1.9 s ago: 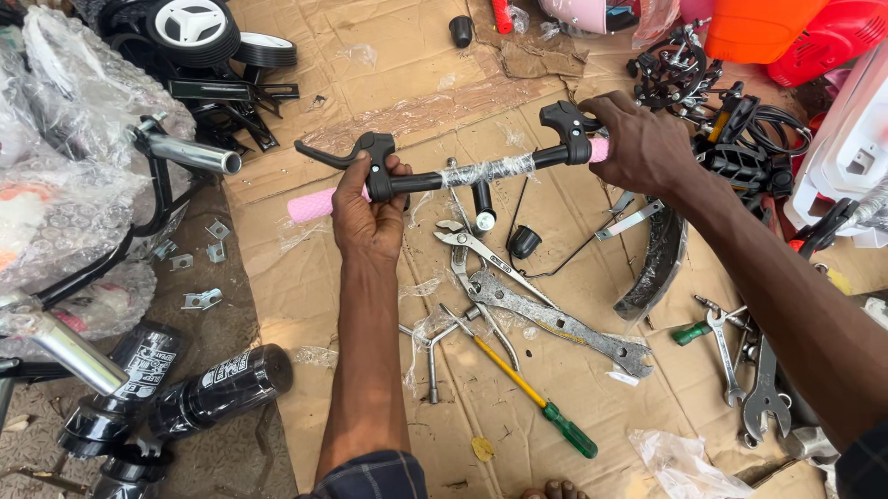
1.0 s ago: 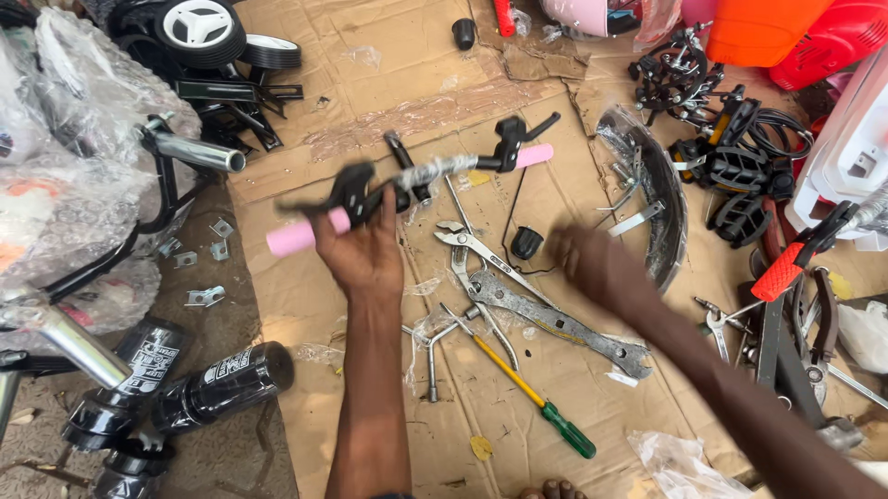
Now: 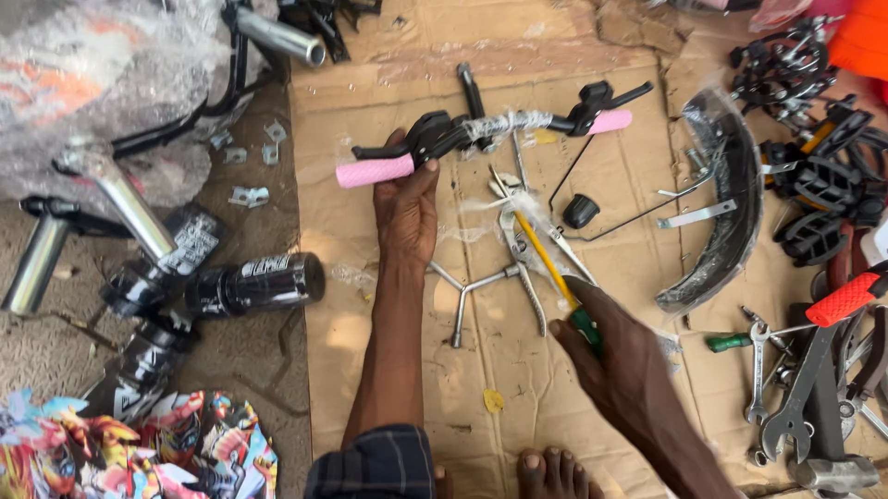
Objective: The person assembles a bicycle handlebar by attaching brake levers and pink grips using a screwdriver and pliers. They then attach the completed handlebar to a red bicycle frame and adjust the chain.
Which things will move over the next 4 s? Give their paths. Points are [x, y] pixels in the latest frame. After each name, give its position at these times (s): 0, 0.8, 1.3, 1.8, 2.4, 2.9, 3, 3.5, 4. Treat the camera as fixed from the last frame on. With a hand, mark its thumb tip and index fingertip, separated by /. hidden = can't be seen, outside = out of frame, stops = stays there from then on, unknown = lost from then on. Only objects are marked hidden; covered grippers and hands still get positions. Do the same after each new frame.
yellow screwdriver with green handle: [554, 274] [545, 254] [540, 251] [533, 263] [516, 274] stops
left hand: [435, 167]/[404, 133] [460, 161]/[433, 114] [458, 160]/[431, 120] [458, 166]/[431, 124] [405, 149]/[409, 147] [403, 141]/[405, 146] stops
right hand: [559, 329]/[569, 288] [567, 306]/[569, 264] [561, 301]/[563, 258] [562, 300]/[554, 283] [545, 317]/[542, 303] [545, 315]/[555, 300] [552, 306]/[549, 304] [542, 317]/[552, 282] [541, 319]/[541, 295]

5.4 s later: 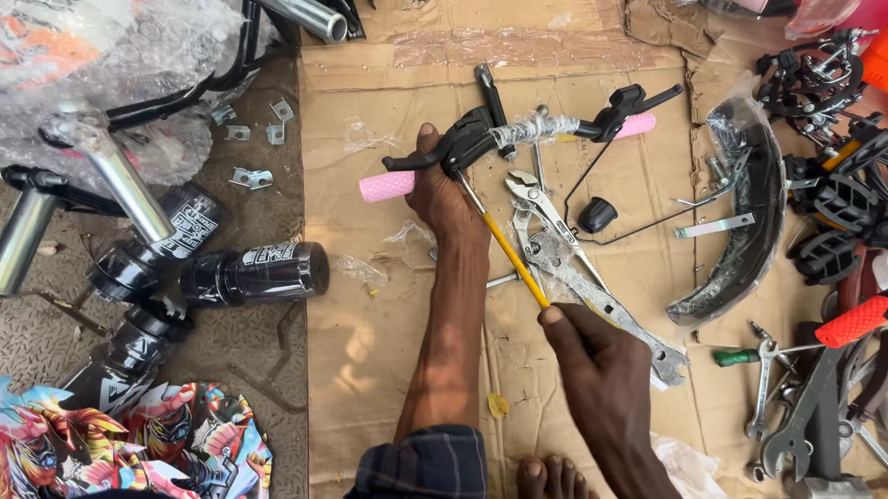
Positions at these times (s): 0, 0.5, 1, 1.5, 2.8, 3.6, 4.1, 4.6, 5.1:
black handlebar with pink grips: [522, 132] [521, 142] [525, 136] [521, 136] [523, 138] [505, 143] stops
yellow screwdriver with green handle: [527, 280] [526, 287] [531, 286] [528, 280] [664, 269] [673, 261] [672, 255] stops
left hand: [424, 135]/[428, 137] [423, 143]/[432, 146] [422, 137]/[428, 143] [421, 135]/[428, 139] [337, 162]/[335, 165] [614, 157]/[611, 129] [608, 157]/[610, 136] [599, 156]/[607, 121] [602, 157]/[605, 133]
right hand: [552, 313]/[547, 319] [565, 317]/[537, 331] [547, 335]/[559, 306] [550, 311]/[553, 304] [669, 311]/[673, 308] [676, 302]/[693, 275] [678, 295]/[691, 274] [681, 288]/[686, 280] [671, 293]/[685, 273]

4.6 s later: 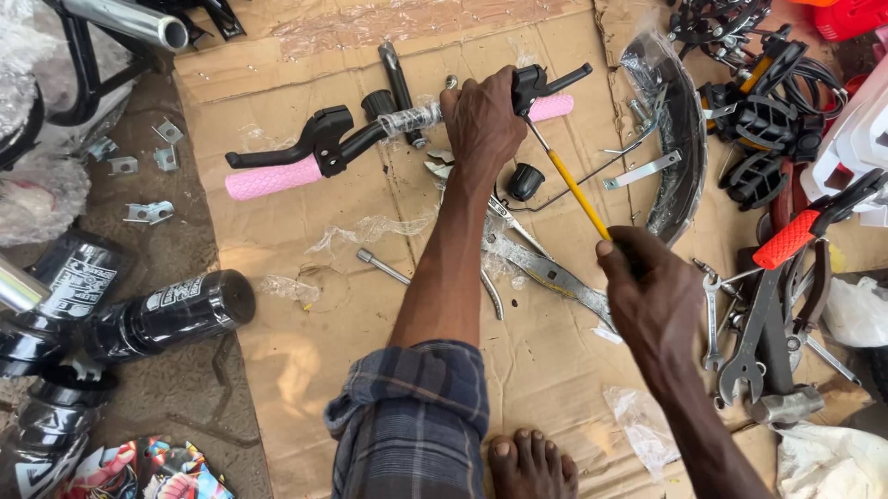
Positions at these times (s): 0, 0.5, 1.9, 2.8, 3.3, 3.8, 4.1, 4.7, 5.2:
yellow screwdriver with green handle: [590, 212] [585, 219] [585, 216] [586, 219] [575, 226] [583, 216] [581, 215] [577, 221] [567, 227]
left hand: [513, 119]/[513, 81] [515, 121]/[514, 95] [513, 117]/[513, 96] [512, 113]/[513, 96] [516, 114]/[515, 97] [512, 118]/[511, 104] stops
right hand: [603, 247]/[609, 237] [595, 253]/[607, 230] [614, 231]/[596, 243] [608, 236]/[601, 250] [597, 244]/[580, 258] [598, 250]/[609, 226] [597, 248]/[607, 222] [592, 242]/[599, 249] [597, 237]/[583, 258]

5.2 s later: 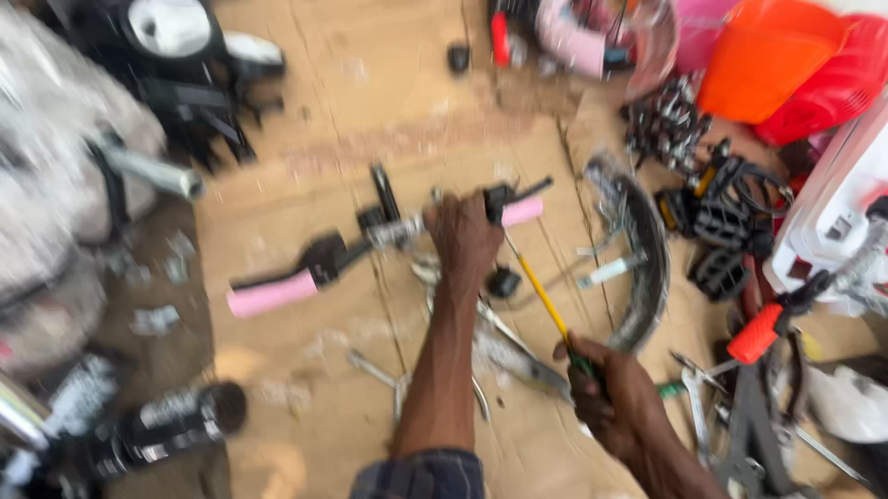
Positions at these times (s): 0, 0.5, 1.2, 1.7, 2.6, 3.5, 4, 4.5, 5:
black handlebar with pink grips: [395, 231] [401, 227] [485, 186] [451, 62] outside stops
yellow screwdriver with green handle: [552, 315] [563, 338] [567, 348] [569, 355] stops
left hand: [493, 224]/[490, 209] [511, 229]/[496, 205] [553, 309]/[571, 256] [357, 211]/[322, 213] [373, 186]/[320, 191] [411, 249]/[371, 227] unknown
right hand: [576, 335]/[564, 356] [585, 373]/[589, 374] [548, 342]/[559, 329] [494, 168]/[520, 177] [448, 118]/[450, 84] [685, 365]/[680, 350] outside outside [883, 341]/[883, 313]

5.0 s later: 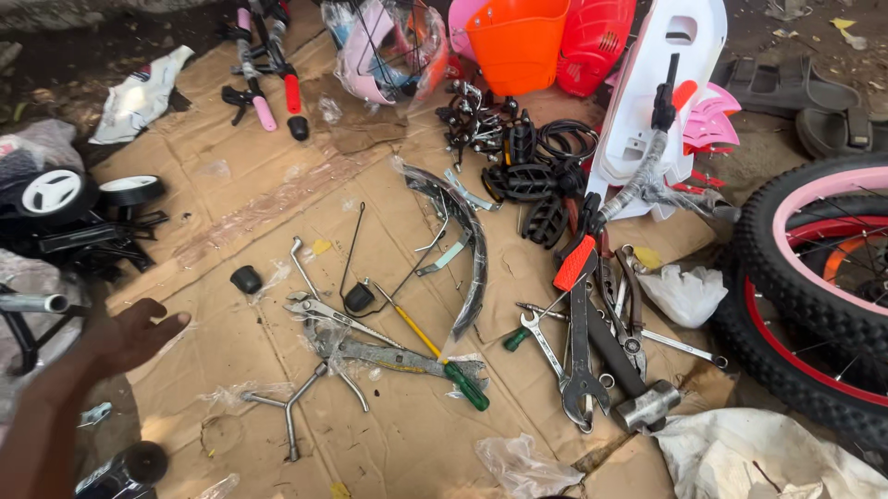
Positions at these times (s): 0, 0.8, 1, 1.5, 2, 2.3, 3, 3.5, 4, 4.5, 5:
plastic-wrapped red bicycle frame with rear wheel: hidden hidden hidden [734, 199] hidden outside outside outside outside outside outside
plastic-wrapped orange mudguard: [423, 49] [423, 49] [423, 49] [423, 49] [423, 49] [423, 49] [423, 49] [423, 49] [423, 49] [423, 49] [401, 106]
left hand: [183, 315]/[157, 318] [200, 215]/[172, 213] [191, 213]/[165, 207] [44, 170]/outside outside outside outside outside outside outside [79, 225]/[49, 261]
right hand: [621, 247]/[614, 225] [672, 286]/[667, 251] [710, 287]/[704, 243] [666, 196]/[633, 122] [81, 79]/[30, 104] outside [1, 234]/outside [136, 251]/[29, 251] [278, 161]/[199, 94] [362, 102]/[349, 47] [371, 136]/[352, 87]

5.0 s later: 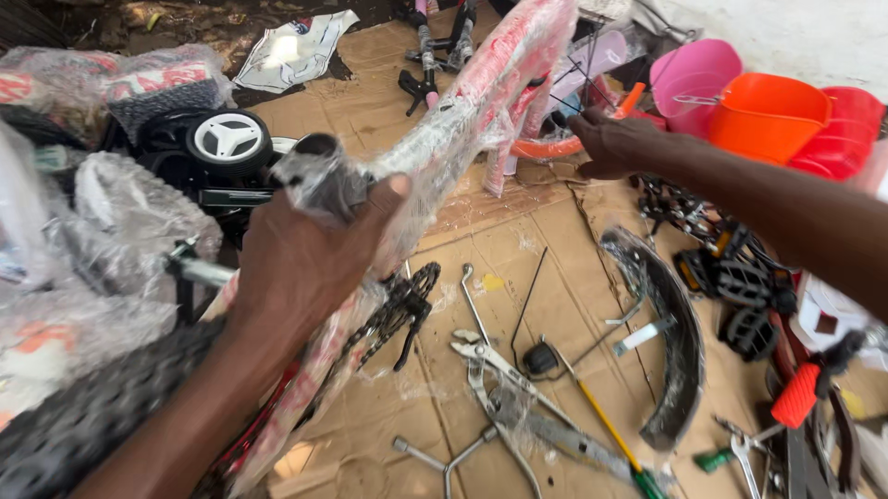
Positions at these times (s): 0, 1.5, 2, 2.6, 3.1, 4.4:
plastic-wrapped red bicycle frame with rear wheel: [368, 229] [261, 246] [306, 262] [382, 235] [371, 234] [387, 253]
plastic-wrapped pink mudguard: [583, 67] [583, 67] [553, 87] [589, 73] hidden [544, 44]
plastic-wrapped orange mudguard: [576, 141] [659, 78] stops
left hand: [403, 236]/[334, 260] [199, 251]/[172, 263] [275, 269]/[247, 276] [365, 195]/[335, 218] [368, 213]/[334, 274] [383, 339]/[312, 281]
right hand: [583, 176]/[574, 120] [499, 164]/[488, 125] [573, 91]/[575, 87] [611, 57]/[604, 54] [523, 185]/[553, 122] [531, 153]/[536, 134]

